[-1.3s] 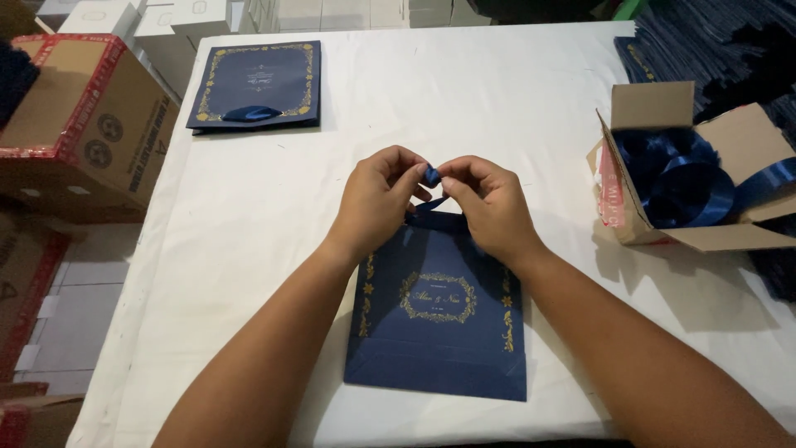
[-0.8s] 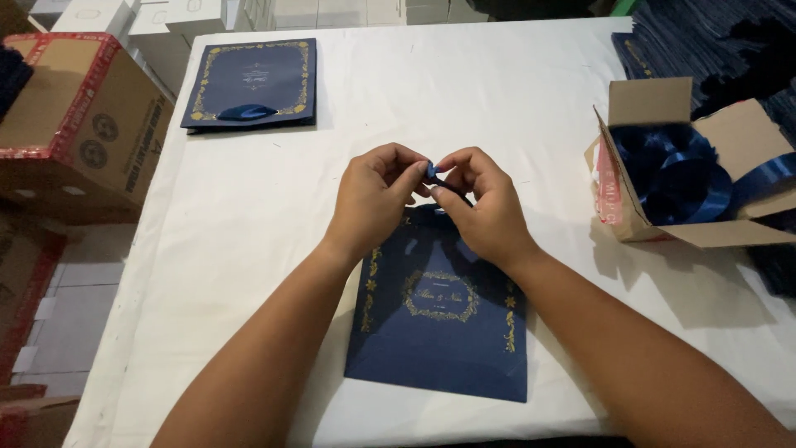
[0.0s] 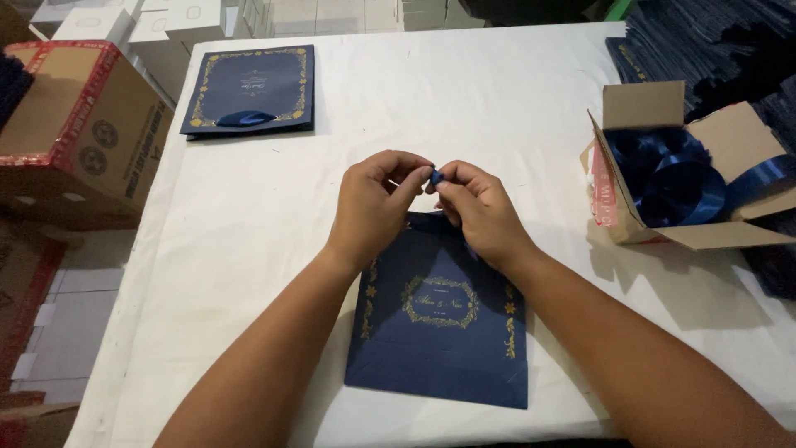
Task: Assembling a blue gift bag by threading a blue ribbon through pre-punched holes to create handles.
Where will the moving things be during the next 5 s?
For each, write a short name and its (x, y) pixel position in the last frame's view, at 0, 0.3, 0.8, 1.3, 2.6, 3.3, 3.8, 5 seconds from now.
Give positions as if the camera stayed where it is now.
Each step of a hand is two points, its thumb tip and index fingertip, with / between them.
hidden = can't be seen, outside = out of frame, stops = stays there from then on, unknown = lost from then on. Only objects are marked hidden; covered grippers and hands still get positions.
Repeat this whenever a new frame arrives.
navy gift bag with gold ornament: (439, 309) (439, 309) (439, 309) (439, 309) (434, 313) (422, 313) stops
blue satin ribbon handle: (435, 179) (436, 175) (437, 174) (436, 181) (461, 166) (441, 172) stops
left hand: (431, 171)/(431, 168) (418, 158)/(425, 157) (422, 171)/(423, 164) (420, 170)/(424, 173) (445, 178)/(456, 199) (430, 171)/(441, 192) (427, 176)/(436, 202) (431, 176)/(432, 203)
right hand: (440, 183)/(430, 191) (440, 178)/(423, 192) (440, 176)/(423, 189) (440, 182)/(431, 204) (454, 163)/(453, 172) (449, 172)/(448, 167) (436, 196)/(445, 153) (459, 167)/(450, 174)

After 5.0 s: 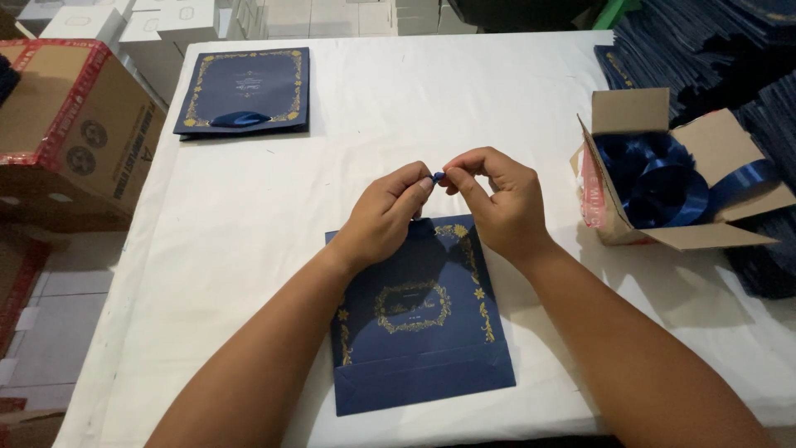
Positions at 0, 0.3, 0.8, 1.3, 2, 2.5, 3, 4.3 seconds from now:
navy gift bag with gold ornament: (415, 312) (415, 312) (415, 312) (415, 312) (415, 312) (513, 303) (503, 380) (489, 324)
blue satin ribbon handle: (438, 178) (441, 176) (450, 188) (444, 186) (443, 184) (588, 216) outside (498, 240)
left hand: (425, 176)/(426, 203) (426, 176)/(426, 204) (432, 183)/(436, 207) (434, 184)/(434, 208) (435, 179)/(435, 205) (451, 292)/(435, 278) outside (425, 292)/(385, 277)
right hand: (452, 168)/(444, 174) (456, 163)/(448, 174) (439, 189)/(440, 182) (448, 187)/(448, 182) (449, 184)/(447, 180) (734, 104)/(767, 97) outside/(522, 421) (588, 339)/(560, 300)

